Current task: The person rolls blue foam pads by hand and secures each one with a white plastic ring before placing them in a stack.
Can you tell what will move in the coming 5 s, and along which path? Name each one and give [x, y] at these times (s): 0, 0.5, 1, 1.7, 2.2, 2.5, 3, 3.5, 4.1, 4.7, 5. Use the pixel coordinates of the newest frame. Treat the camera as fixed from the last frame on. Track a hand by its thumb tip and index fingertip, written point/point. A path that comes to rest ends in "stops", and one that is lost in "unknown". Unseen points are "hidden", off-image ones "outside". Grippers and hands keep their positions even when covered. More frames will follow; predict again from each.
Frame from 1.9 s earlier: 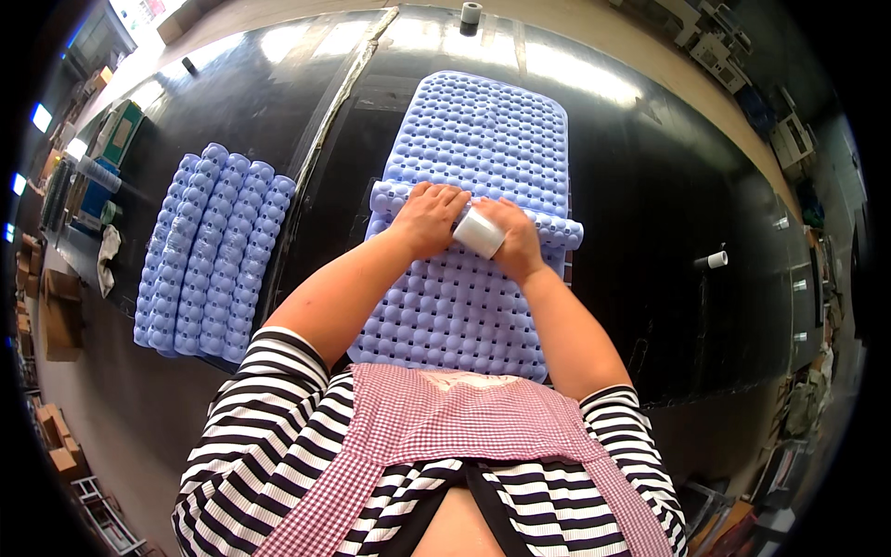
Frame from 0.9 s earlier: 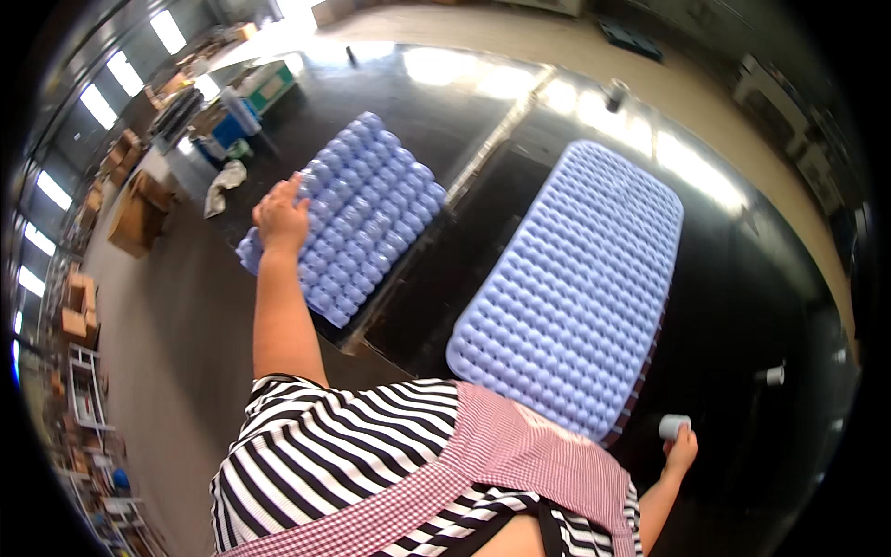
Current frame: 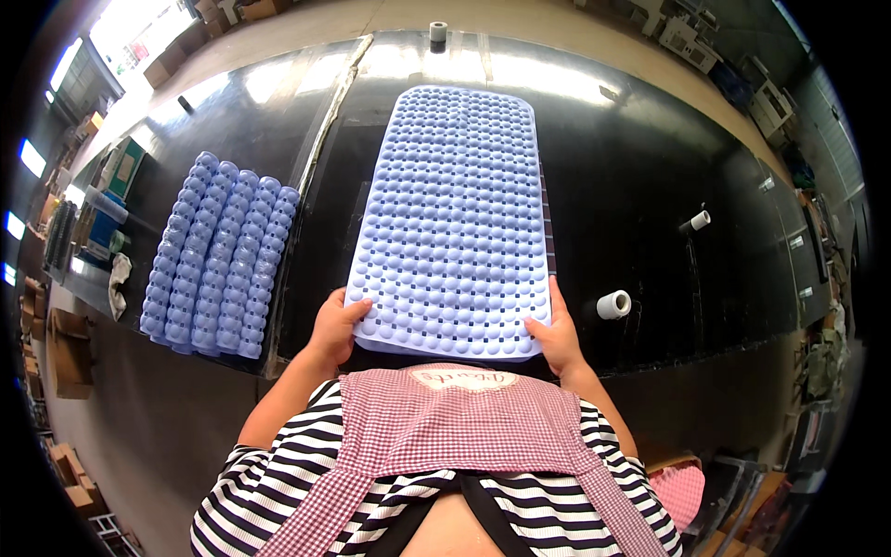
blue bubble-textured mat: [457, 212] [444, 189] [456, 220] [456, 223] [458, 210] [477, 132] [455, 211] [454, 206] [455, 205] [455, 198] [457, 194]
left hand: [370, 300]/[368, 286] [170, 127]/[173, 65] [392, 181]/[393, 157] [401, 369]/[415, 340] [392, 334]/[400, 334] [377, 120]/[396, 106] [388, 327]/[391, 325] [399, 312]/[407, 307] [386, 318]/[403, 309] [398, 302]/[394, 294] [402, 271]/[402, 263]
right hand: [529, 321]/[540, 286] [790, 285]/[771, 155] [512, 216]/[537, 167] [502, 371]/[491, 342] [535, 323]/[533, 323] [602, 155]/[611, 155] [507, 338]/[509, 339] [500, 321]/[501, 316] [498, 331]/[495, 323] [496, 314]/[499, 304] [503, 288]/[503, 282]

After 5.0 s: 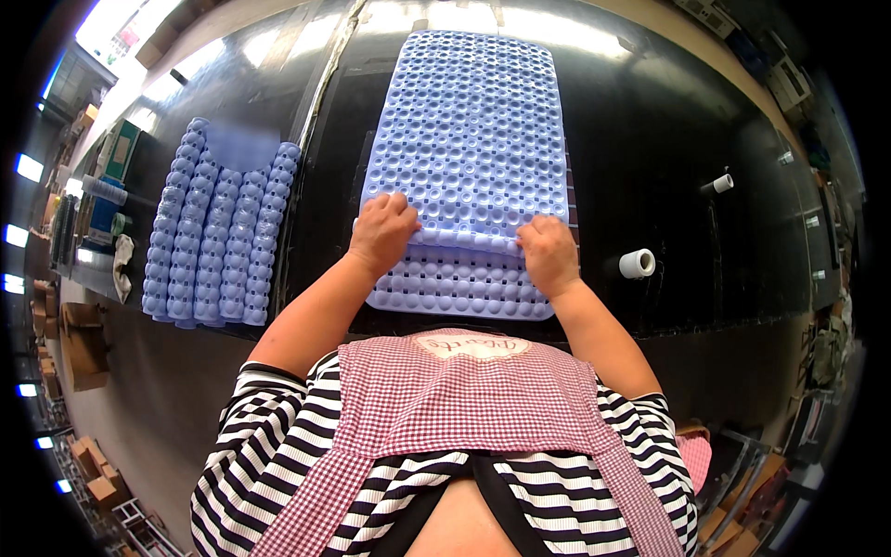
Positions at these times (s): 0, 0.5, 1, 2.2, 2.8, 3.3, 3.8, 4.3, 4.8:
blue bubble-textured mat: [471, 142] [465, 135] [464, 131] [470, 142] [475, 123] [469, 197] [460, 213] [458, 179] [464, 151]
left hand: [414, 224]/[413, 215] [457, 220]/[442, 176] [454, 165]/[451, 146] [473, 194]/[478, 174] [485, 158]/[476, 128] [456, 264]/[456, 228] [439, 290]/[438, 258] [466, 175]/[462, 155] [467, 183]/[471, 140]
right hand: [523, 242]/[522, 235] [498, 225]/[515, 178] [492, 199]/[500, 177] [485, 203]/[489, 165] [506, 171]/[502, 141] [508, 264]/[499, 242] [540, 297]/[538, 269] [480, 233]/[477, 205] [475, 179]/[478, 145]

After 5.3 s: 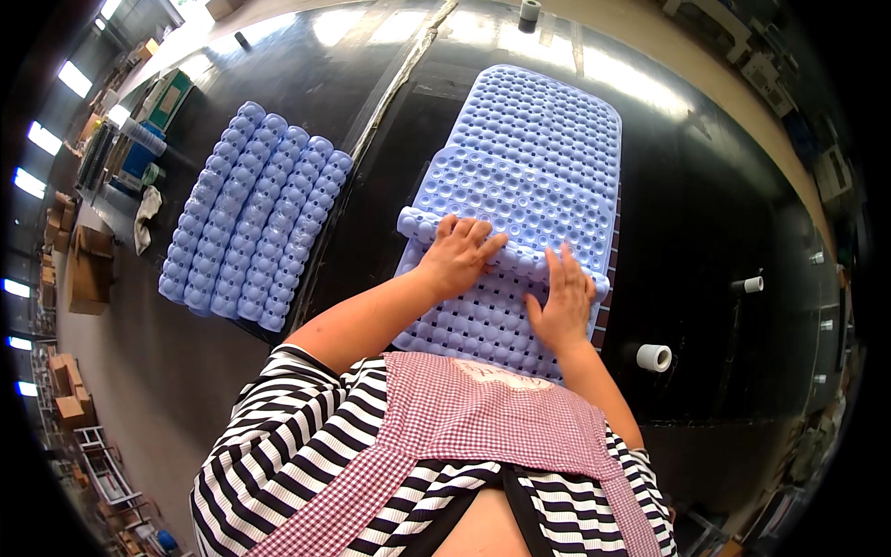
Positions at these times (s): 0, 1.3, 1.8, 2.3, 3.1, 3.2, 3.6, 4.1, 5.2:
blue bubble-textured mat: [512, 230] [518, 261] [515, 292] stops
left hand: [486, 267]/[503, 237] [494, 274]/[520, 249] [481, 313]/[508, 284] stops
right hand: [529, 298]/[545, 260] [531, 287]/[530, 258] [593, 282]/[604, 277] [585, 269]/[593, 282] [582, 278]/[590, 279] [578, 282]/[590, 279] [587, 269]/[593, 276] [577, 276]/[595, 285] [580, 278]/[588, 284]

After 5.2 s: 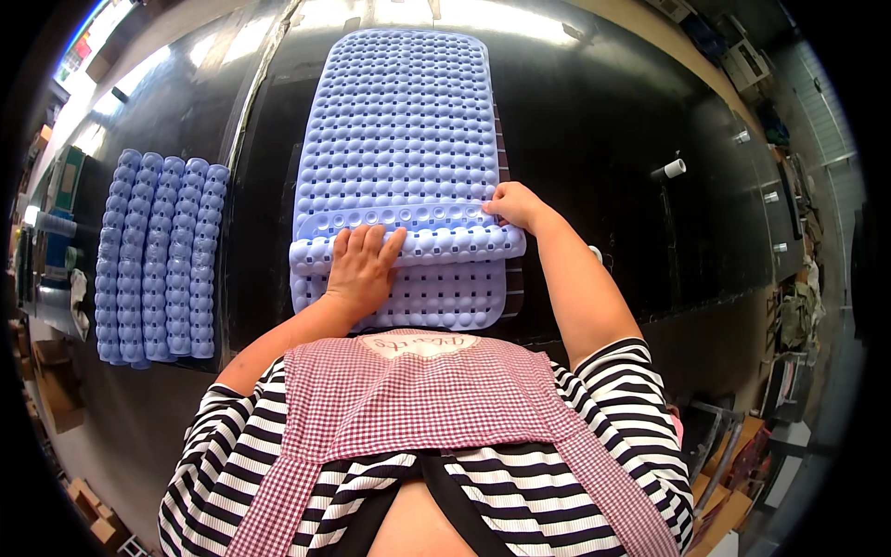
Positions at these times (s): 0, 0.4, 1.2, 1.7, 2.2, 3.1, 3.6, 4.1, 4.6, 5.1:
blue bubble-textured mat: [411, 241] [411, 239] [411, 243] [410, 243] [410, 241] [409, 241] [379, 239] [406, 247] [396, 230] [397, 185]
white plastic film roll: [596, 255] [596, 255] [596, 255] [596, 255] [596, 255] [591, 228] [411, 238] [407, 290] [403, 257] [400, 210]
right hand: [478, 207]/[490, 210] [480, 208]/[493, 211] [477, 214]/[494, 210] [474, 209]/[494, 212] [479, 209]/[492, 213] [592, 231]/[586, 229] [407, 226]/[397, 224] [395, 279]/[414, 206] [395, 251]/[424, 180] [402, 217]/[396, 196]

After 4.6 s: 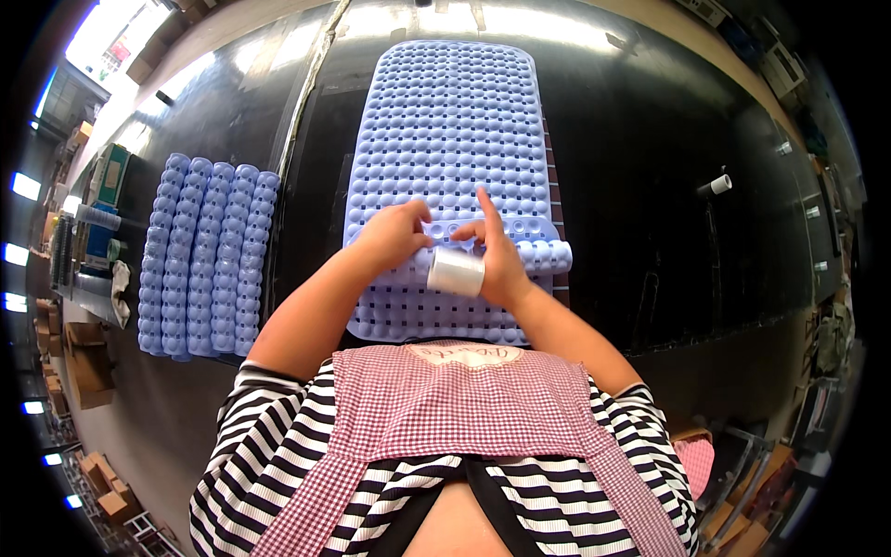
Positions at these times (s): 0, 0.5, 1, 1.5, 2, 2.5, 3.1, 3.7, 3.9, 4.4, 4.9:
blue bubble-textured mat: [448, 244] [450, 199] [452, 160] [459, 233] [454, 165] [460, 133] [241, 186] [129, 274] [144, 269] [181, 264] [171, 262]
white plastic film roll: [455, 273] [465, 235] [458, 131] [465, 297] [468, 139] [454, 163] [636, 288] [643, 275] [648, 273] [667, 280] [647, 277]
left hand: [428, 248]/[426, 230] [431, 228]/[425, 179] [432, 175]/[433, 140] [433, 239]/[430, 214] [436, 205]/[442, 180] [449, 150]/[443, 118] [246, 209]/[219, 192] [136, 289]/[124, 283] [150, 280]/[139, 271] [182, 302]/[177, 274] [172, 300]/[165, 278]
right hand: [447, 265]/[477, 196] [454, 232]/[449, 211] [455, 127]/[449, 129] [460, 294]/[457, 263] [465, 136]/[458, 136] [456, 176]/[447, 158] [647, 284]/[643, 282] [651, 271]/[646, 274] [657, 280]/[652, 284] [672, 271]/[667, 275] [657, 280]/[658, 285]

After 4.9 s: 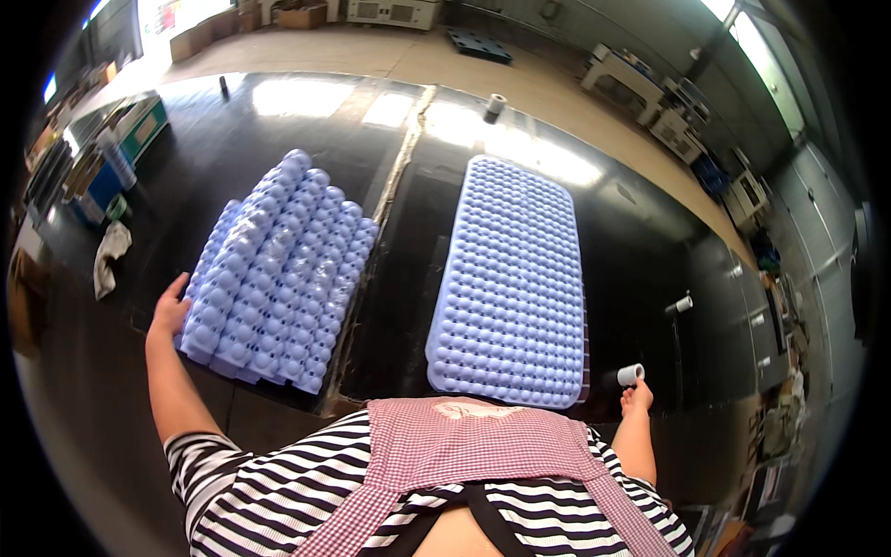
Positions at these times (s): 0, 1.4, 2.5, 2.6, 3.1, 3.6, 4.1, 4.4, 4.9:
blue bubble-textured mat: [512, 272] [512, 272] [517, 288] [513, 288] [518, 285] [519, 285] [523, 284] [524, 286] [566, 270]
left hand: [190, 299]/[189, 272] [683, 436]/[697, 426] [450, 367]/[445, 337] [451, 368]/[448, 334] [439, 321]/[442, 317] [469, 361]/[488, 341] [455, 380]/[467, 366] [430, 345]/[435, 344] [465, 285]/[455, 279]
right hand: [637, 377]/[635, 383] [580, 384]/[593, 369] [567, 388]/[585, 369] [567, 387]/[582, 366] [589, 349]/[584, 331] [547, 373]/[551, 350] [558, 387]/[558, 383] [596, 373]/[594, 367] [685, 340]/[686, 333]

